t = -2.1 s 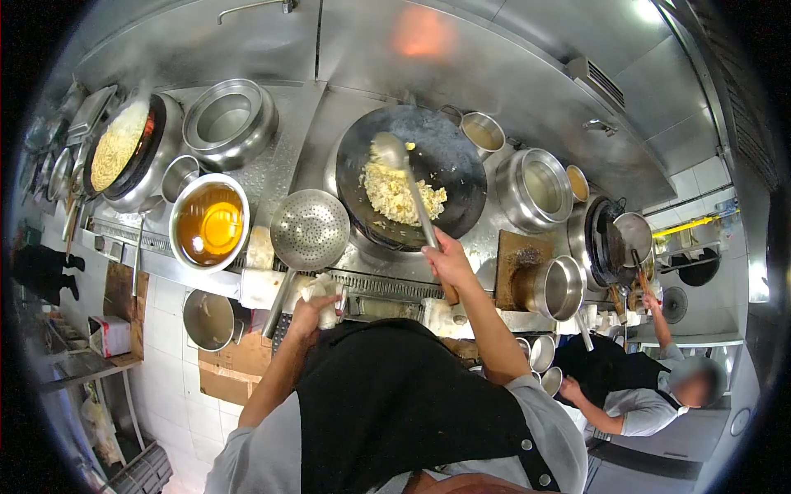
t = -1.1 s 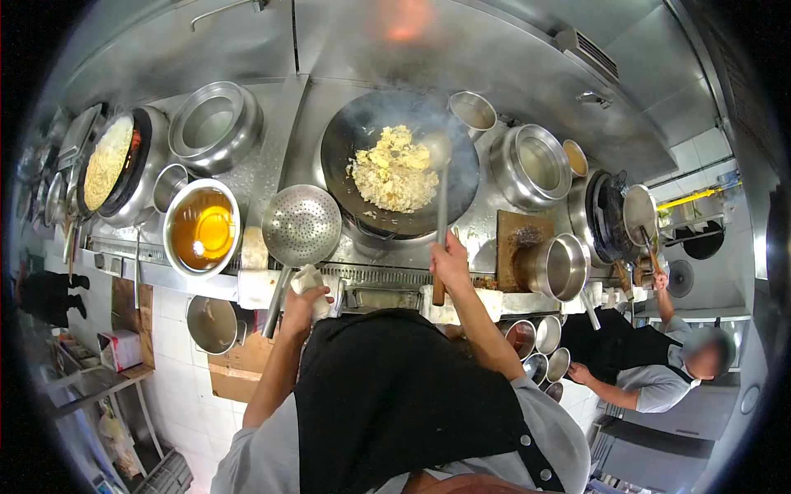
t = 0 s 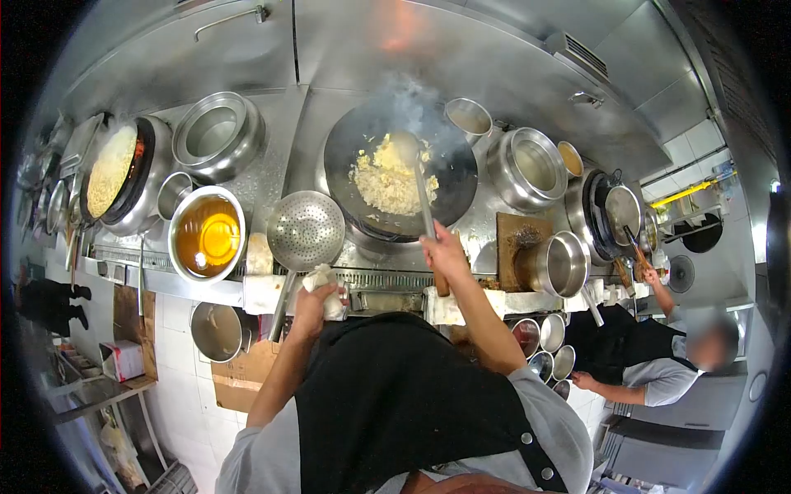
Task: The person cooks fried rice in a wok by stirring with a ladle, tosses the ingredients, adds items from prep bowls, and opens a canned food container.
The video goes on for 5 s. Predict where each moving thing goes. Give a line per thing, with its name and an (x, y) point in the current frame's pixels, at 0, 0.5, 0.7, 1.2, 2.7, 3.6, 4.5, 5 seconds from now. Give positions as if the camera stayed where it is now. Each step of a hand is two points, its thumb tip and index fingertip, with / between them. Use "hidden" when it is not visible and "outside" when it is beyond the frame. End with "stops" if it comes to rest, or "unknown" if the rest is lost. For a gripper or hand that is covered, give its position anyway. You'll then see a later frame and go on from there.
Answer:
black wok: (400, 168) (399, 170) (401, 170) (395, 270) (391, 279) stops
steel ladle with wooden handle: (424, 201) (437, 200) (426, 201) (437, 274) (417, 325) (449, 300) (426, 287) (405, 272)
white cloth: (324, 287) (376, 235) (374, 236) (376, 360) outside (313, 350) outside outside
small steel prep bowl: hidden hidden hidden hidden outside (407, 363) outside outside
left hand: (333, 279)/(334, 273) (372, 211)/(382, 223) (381, 222)/(380, 223) (384, 349)/(383, 346) outside (340, 352)/(318, 341) outside outside
right hand: (421, 235)/(420, 222) (429, 232)/(431, 219) (423, 244)/(426, 224) (469, 360)/(475, 332) (402, 422)/(403, 418) (495, 379)/(500, 354) (462, 398)/(435, 375) (390, 434)/(388, 420)

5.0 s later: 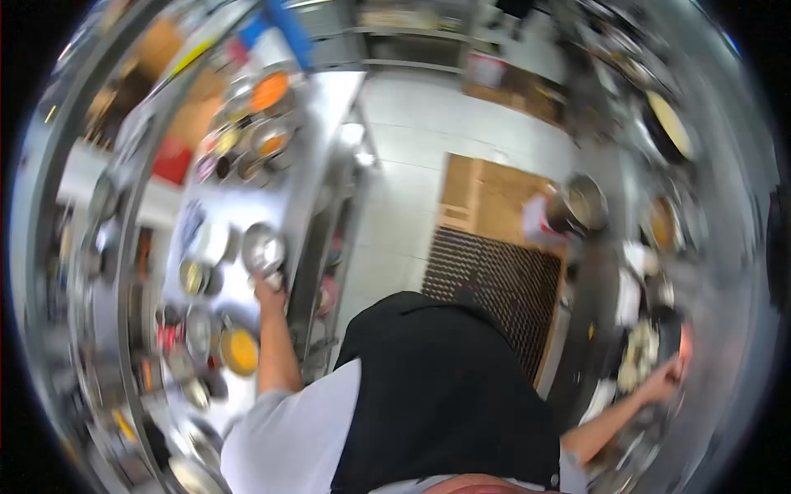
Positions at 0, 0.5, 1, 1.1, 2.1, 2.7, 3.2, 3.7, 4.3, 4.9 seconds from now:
steel ladle with wooden handle: (661, 367) (663, 404) (650, 391) (646, 384) (598, 354) (624, 358) (666, 296) (666, 296) (632, 388) (639, 383)
white cloth: (269, 279) (452, 256) (595, 322) (598, 327) (571, 277) (636, 379) (669, 295) (665, 288) (614, 374) (623, 355)
small steel prep bowl: (262, 248) (307, 262) hidden hidden hidden hidden hidden hidden hidden hidden
seasoning shaker bottle: hidden hidden hidden hidden (533, 481) (539, 479) (653, 411) (653, 387) outside (588, 479)
left hand: (260, 266)/(266, 263) (465, 257)/(464, 251) (595, 333)/(599, 320) (598, 337)/(601, 329) (580, 287)/(571, 288) (636, 386)/(631, 384) (668, 302)/(666, 302) (665, 294)/(662, 296) (613, 382)/(608, 383) (631, 358)/(625, 359)
right hand: (679, 360)/(677, 359) (704, 417)/(694, 416) (696, 410)/(689, 409) (690, 407)/(682, 407) (524, 465)/(506, 480) (532, 470)/(513, 482) (624, 415)/(629, 427) (636, 385)/(636, 398) (552, 480)/outside (621, 393)/(633, 404)

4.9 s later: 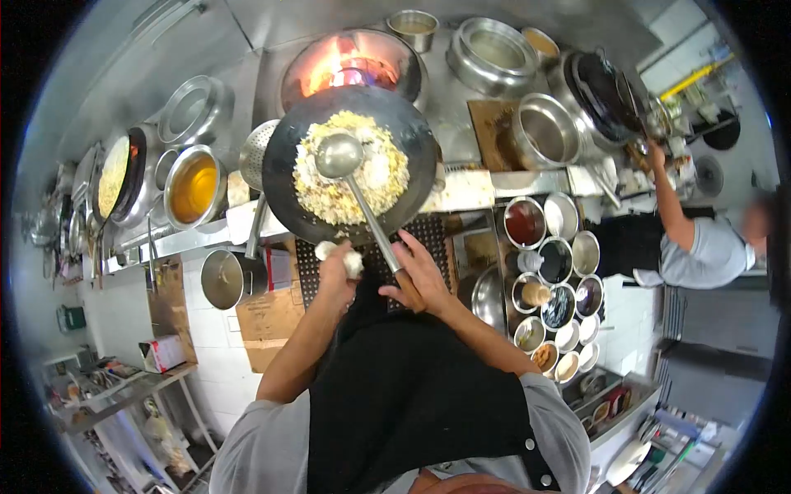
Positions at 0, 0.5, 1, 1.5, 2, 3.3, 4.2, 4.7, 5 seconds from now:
black wok: (350, 167) (336, 88) (332, 101) (332, 95) (338, 74) (335, 75) (331, 106) (332, 91) (342, 77)
steel ladle with wooden handle: (371, 219) (334, 48) (344, 22) (380, 25) (332, 41) (313, 34) (360, 1) (378, 37) (345, 39)
white cloth: (341, 257) (307, 152) (299, 179) (296, 163) (301, 123) (298, 123) (287, 179) (294, 154) (306, 126)
left hand: (342, 238)/(348, 243) (313, 147)/(316, 146) (307, 163)/(309, 163) (304, 151)/(305, 149) (307, 115)/(310, 118) (305, 111)/(308, 116) (300, 159)/(302, 159) (300, 148)/(300, 144) (310, 120)/(311, 123)
right hand: (389, 280)/(402, 243) outside/(337, 17) outside outside (328, 7)/(333, 20) outside/(316, 10) outside outside/(397, 2) (342, 5)/(342, 18)

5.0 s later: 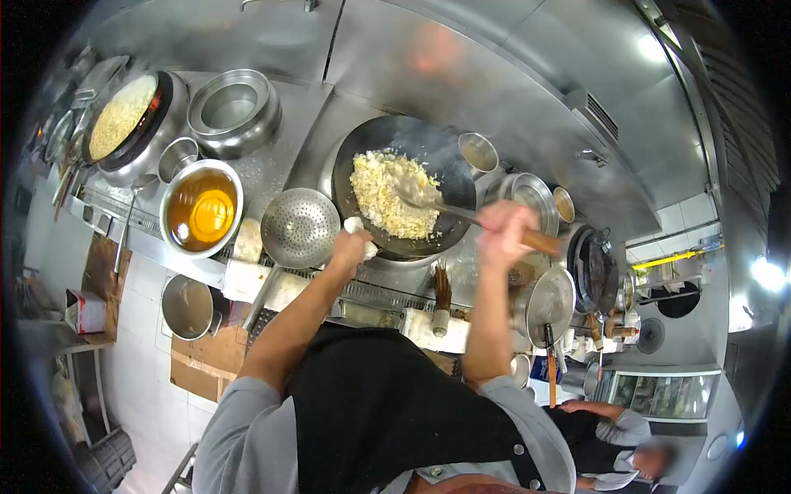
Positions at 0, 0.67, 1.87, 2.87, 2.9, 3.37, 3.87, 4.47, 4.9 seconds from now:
steel ladle with wooden handle: (467, 215) (428, 188) (450, 178) (448, 201) (449, 193) (447, 217) (471, 227) (455, 193) (432, 175)
white cloth: (360, 236) (359, 235) (360, 235) (360, 247) (359, 250) (360, 252) (359, 243) (361, 237) (362, 237)
left hand: (368, 235)/(364, 233) (369, 231)/(367, 232) (370, 231)/(369, 232) (370, 247)/(367, 242) (368, 250)/(365, 245) (369, 254)/(367, 252) (369, 240)/(367, 238) (371, 233)/(369, 235) (370, 233)/(367, 231)
right hand: (501, 202)/(490, 211) (457, 172)/(450, 184) (471, 158)/(461, 169) (505, 142)/(494, 160) (500, 138)/(490, 153) (499, 173)/(484, 194) (488, 206)/(481, 215) (474, 171)/(464, 185) (457, 155)/(448, 171)

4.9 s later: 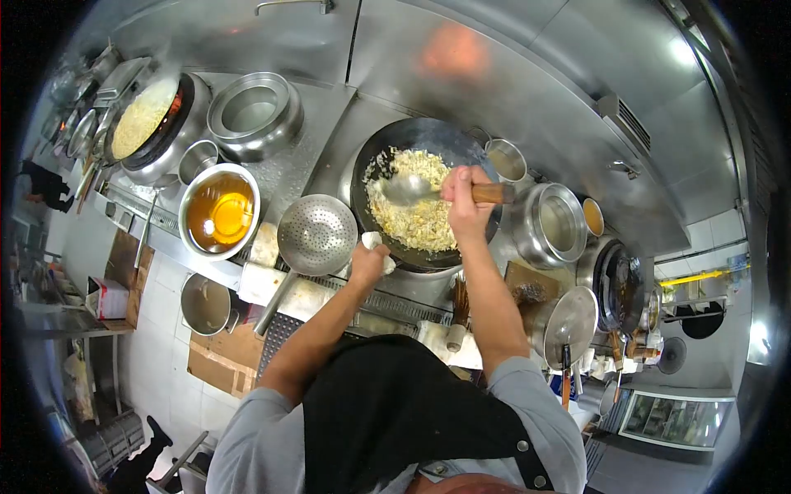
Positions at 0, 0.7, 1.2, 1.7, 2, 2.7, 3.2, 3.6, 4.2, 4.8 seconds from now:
black wok: (425, 194) (426, 193) (430, 192) (428, 191) (427, 191) (424, 194) (423, 196) (401, 233) (410, 216) (423, 199)
steel ladle with wooden handle: (442, 193) (454, 242) (529, 229) (496, 190) (475, 190) (456, 202) (450, 188) (516, 201) (486, 269) (473, 249)
white cloth: (377, 248) (376, 248) (376, 249) (376, 249) (377, 249) (377, 249) (376, 249) (338, 305) (370, 263) (374, 250)
left hand: (385, 245)/(383, 243) (386, 246)/(384, 241) (390, 246)/(386, 244) (389, 247)/(387, 244) (388, 247)/(386, 243) (387, 246)/(383, 241) (388, 247)/(384, 243) (364, 291)/(363, 281) (382, 266)/(381, 261) (383, 248)/(382, 245)
right hand: (470, 171)/(461, 188) (475, 228)/(464, 246) (562, 216)/(550, 229) (519, 168)/(511, 180) (498, 172)/(487, 189) (482, 176)/(473, 196) (480, 165)/(469, 182) (582, 142)/(563, 159) (566, 219)/(544, 232) (488, 228)/(483, 239)

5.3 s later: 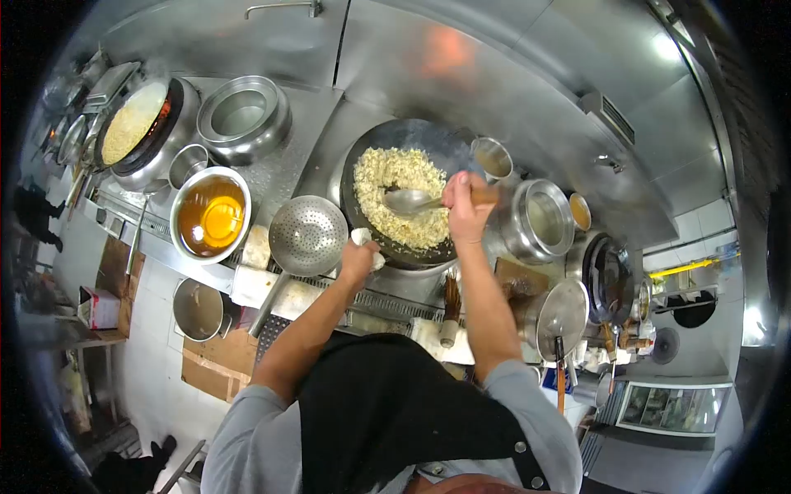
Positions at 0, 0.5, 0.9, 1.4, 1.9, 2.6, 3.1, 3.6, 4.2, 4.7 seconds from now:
black wok: (413, 193) (413, 191) (405, 192) (398, 208) (402, 208) (392, 226) (408, 206) (413, 192) stops
steel ladle with wooden handle: (438, 201) (427, 198) (421, 236) (423, 204) (445, 197) (506, 230) (476, 242) (461, 208) (440, 225) (453, 193)
white cloth: (366, 245) (365, 244) (368, 243) (366, 253) (362, 263) (344, 293) (355, 263) (367, 245) stops
left hand: (375, 242)/(372, 237) (375, 242)/(372, 240) (378, 249)/(375, 246) (374, 256)/(374, 253) (373, 264)/(371, 259) (358, 287)/(358, 282) (366, 264)/(366, 260) (376, 246)/(374, 240) stops
right hand: (465, 176)/(458, 193) (456, 171)/(450, 190) (443, 191)/(439, 210) (475, 127)/(470, 142) (488, 134)/(480, 150) (588, 164)/(566, 178) (534, 239)/(520, 246) (475, 186)/(466, 202) (464, 218)/(459, 235) (480, 174)/(466, 189)

